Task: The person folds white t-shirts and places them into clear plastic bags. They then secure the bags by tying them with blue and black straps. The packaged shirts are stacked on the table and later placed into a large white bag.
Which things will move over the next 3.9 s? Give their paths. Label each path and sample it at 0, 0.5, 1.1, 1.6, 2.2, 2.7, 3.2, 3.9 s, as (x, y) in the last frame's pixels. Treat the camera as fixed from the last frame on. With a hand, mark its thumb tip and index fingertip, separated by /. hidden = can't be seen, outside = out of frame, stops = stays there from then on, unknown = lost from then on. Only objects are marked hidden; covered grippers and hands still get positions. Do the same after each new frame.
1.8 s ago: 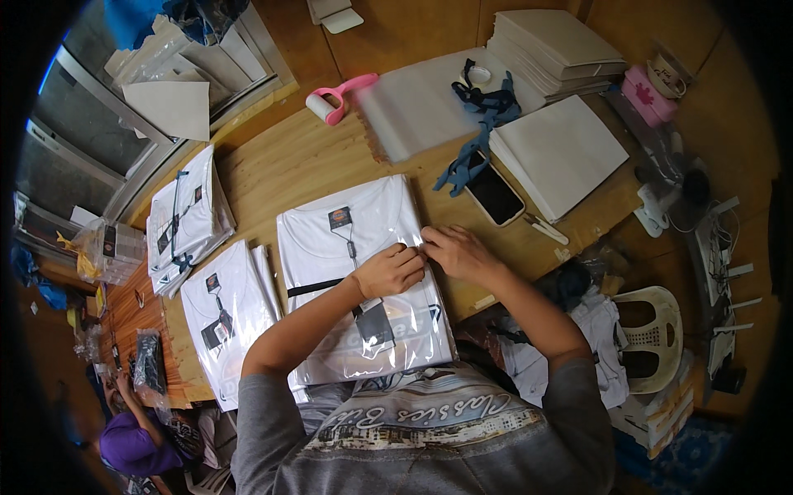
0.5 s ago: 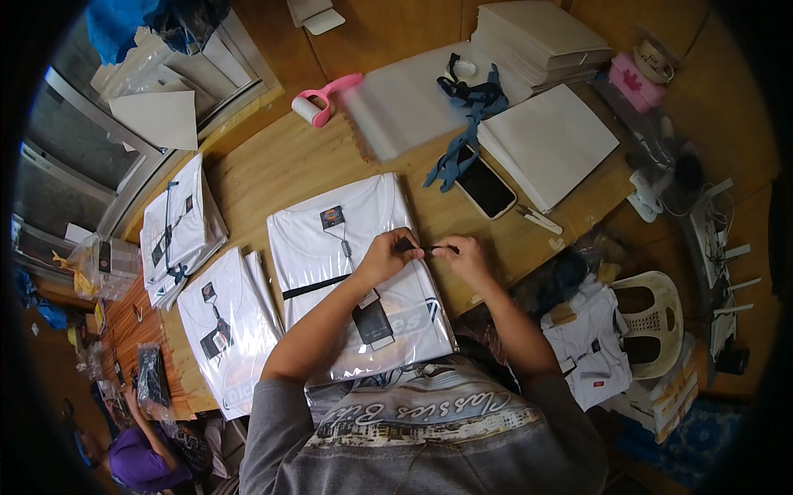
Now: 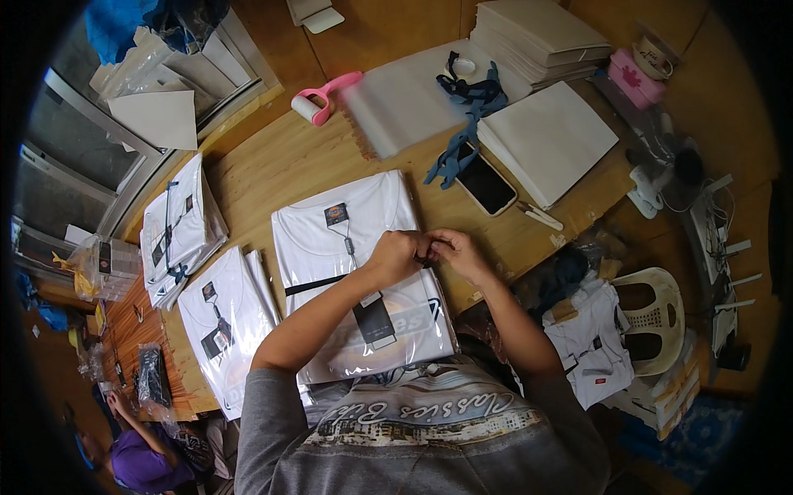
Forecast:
stack of bagged white t-shirts: (357, 272) (357, 272) (355, 274) (294, 192) (290, 154) stops
black fabric strap: (332, 280) (345, 277) (359, 270) (296, 176) (290, 145) stops
stack of bagged white t-shirts: (228, 327) (228, 327) (228, 327) (255, 339) (294, 326) (280, 269) (333, 311) (335, 320)
left hand: (420, 262)/(419, 252) (422, 263)/(422, 255) (296, 270)/(285, 250) (217, 349)/(204, 345) (271, 367)/(247, 352) (264, 341)/(249, 330) (296, 354)/(281, 348) (287, 368)/(264, 369)
right hand: (433, 244)/(426, 239) (427, 248)/(420, 246) (426, 258)/(427, 245) (339, 160)/(342, 134) (326, 310)/(326, 295) (374, 284)/(372, 241) (446, 153)/(442, 152) (469, 94)/(475, 95)

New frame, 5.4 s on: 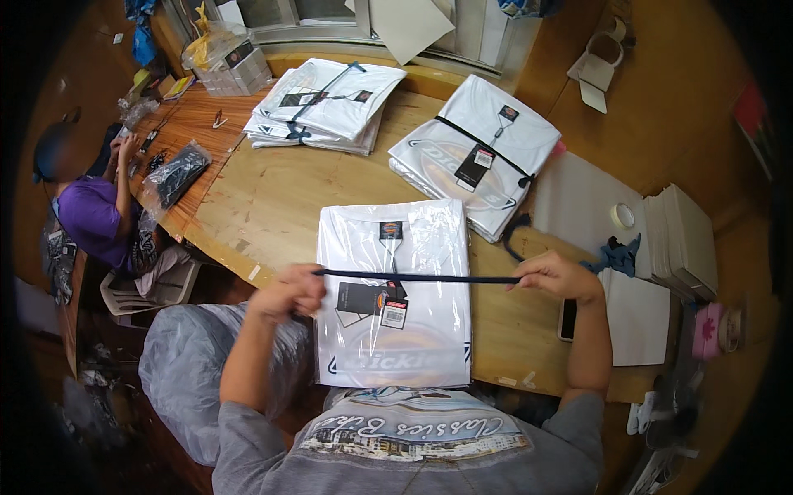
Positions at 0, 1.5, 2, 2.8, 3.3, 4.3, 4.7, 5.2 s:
stack of bagged white t-shirts: (394, 293) (381, 291) (347, 274) (355, 279) stops
dark navy fabric strap: (415, 277) (467, 301) (420, 268) (262, 258) (347, 281) (325, 278) (339, 280) (337, 279)
left hand: (314, 280)/(320, 290) (327, 287)/(308, 273) (287, 288)/(277, 265) (235, 218)/(229, 188) (424, 301)/(428, 288) (410, 296)/(416, 291) (415, 281)/(416, 278) (431, 282)/(429, 277)
right hand: (520, 286)/(512, 282) (452, 309)/(454, 304) (407, 280)/(409, 265) (419, 251)/(421, 256) (436, 294)/(438, 290) (428, 280)/(422, 272) (445, 274)/(445, 273) (443, 272)/(434, 270)

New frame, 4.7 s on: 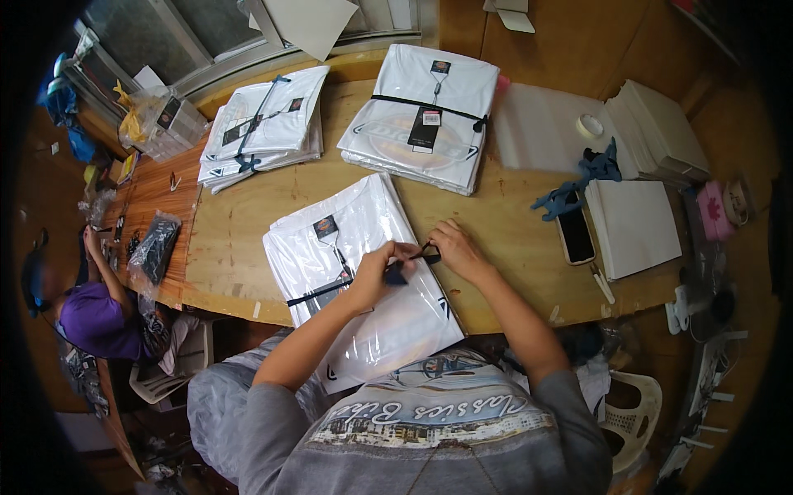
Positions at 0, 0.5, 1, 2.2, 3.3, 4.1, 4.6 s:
stack of bagged white t-shirts: (357, 277) (357, 277) (357, 277) (343, 267) (422, 108) stops
dark navy fabric strap: (335, 287) (331, 287) (326, 290) (349, 260) (431, 99) stops
blue-tied bundles of bagged shirts: (263, 126) (263, 126) (263, 126) (263, 126) (255, 137) (292, 267) (289, 268)
left hand: (406, 261)/(405, 258) (423, 256)/(419, 251) (418, 264)/(416, 261) (284, 299)/(257, 273) (264, 163)/(261, 166) (248, 309)/(232, 301) (247, 313)/(236, 307)
right hand: (435, 244)/(434, 243) (429, 242)/(420, 243) (431, 280)/(433, 279) (398, 266)/(404, 236) (480, 136)/(492, 107) (357, 223)/(358, 206) (366, 213)/(362, 197)

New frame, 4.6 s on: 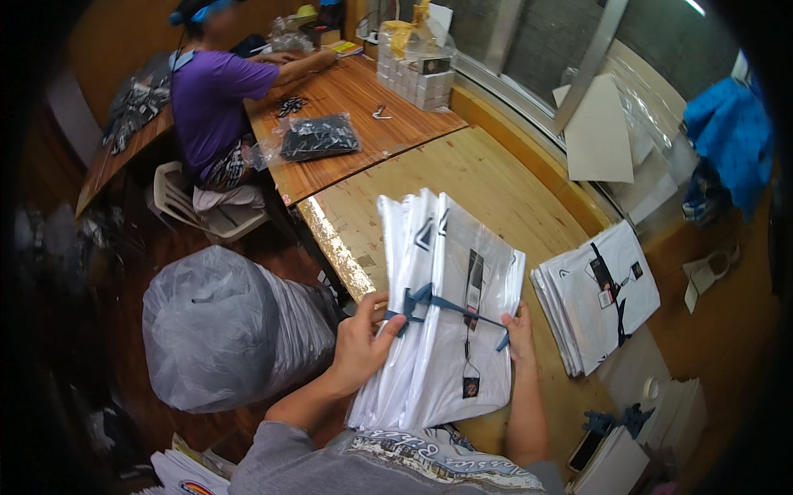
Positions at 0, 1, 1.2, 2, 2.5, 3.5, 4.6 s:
blue-tied bundles of bagged shirts: (449, 312) (447, 323) (561, 298) (599, 299) (554, 338) (581, 313) (581, 313)
left hand: (402, 317)/(388, 298) (396, 299)/(383, 261) (507, 259)/(492, 215) (583, 259)/(570, 263) (532, 292)/(523, 293) (606, 281)/(600, 257) unknown
right hand: (501, 315)/(509, 301) (488, 328)/(523, 305) (593, 330)/(633, 315) (618, 336)/(608, 332) (593, 361)/(594, 357) outside (261, 454)/(267, 457)

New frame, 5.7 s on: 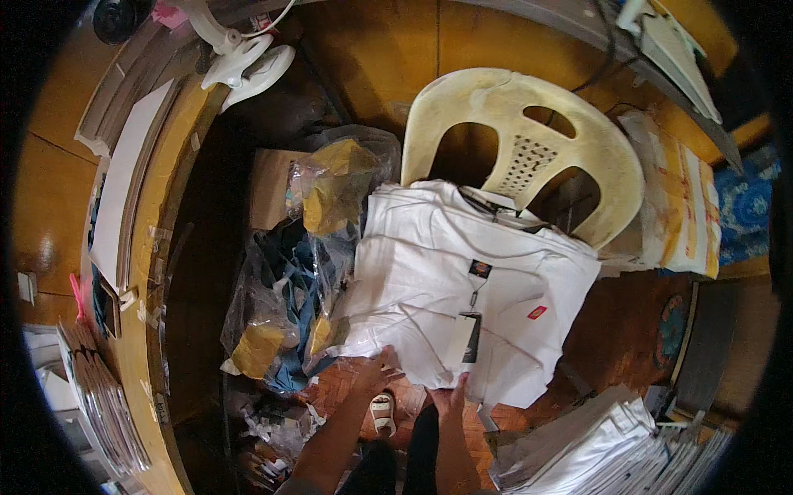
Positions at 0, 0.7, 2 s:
clear plastic bag of fabric straps: (304, 266) (281, 343) (277, 325)
left hand: (386, 350)/(391, 350) (324, 370)/(330, 363) (246, 470)/(229, 464)
right hand: (468, 374)/(451, 360) (339, 377)/(360, 356) (330, 392)/(319, 380)

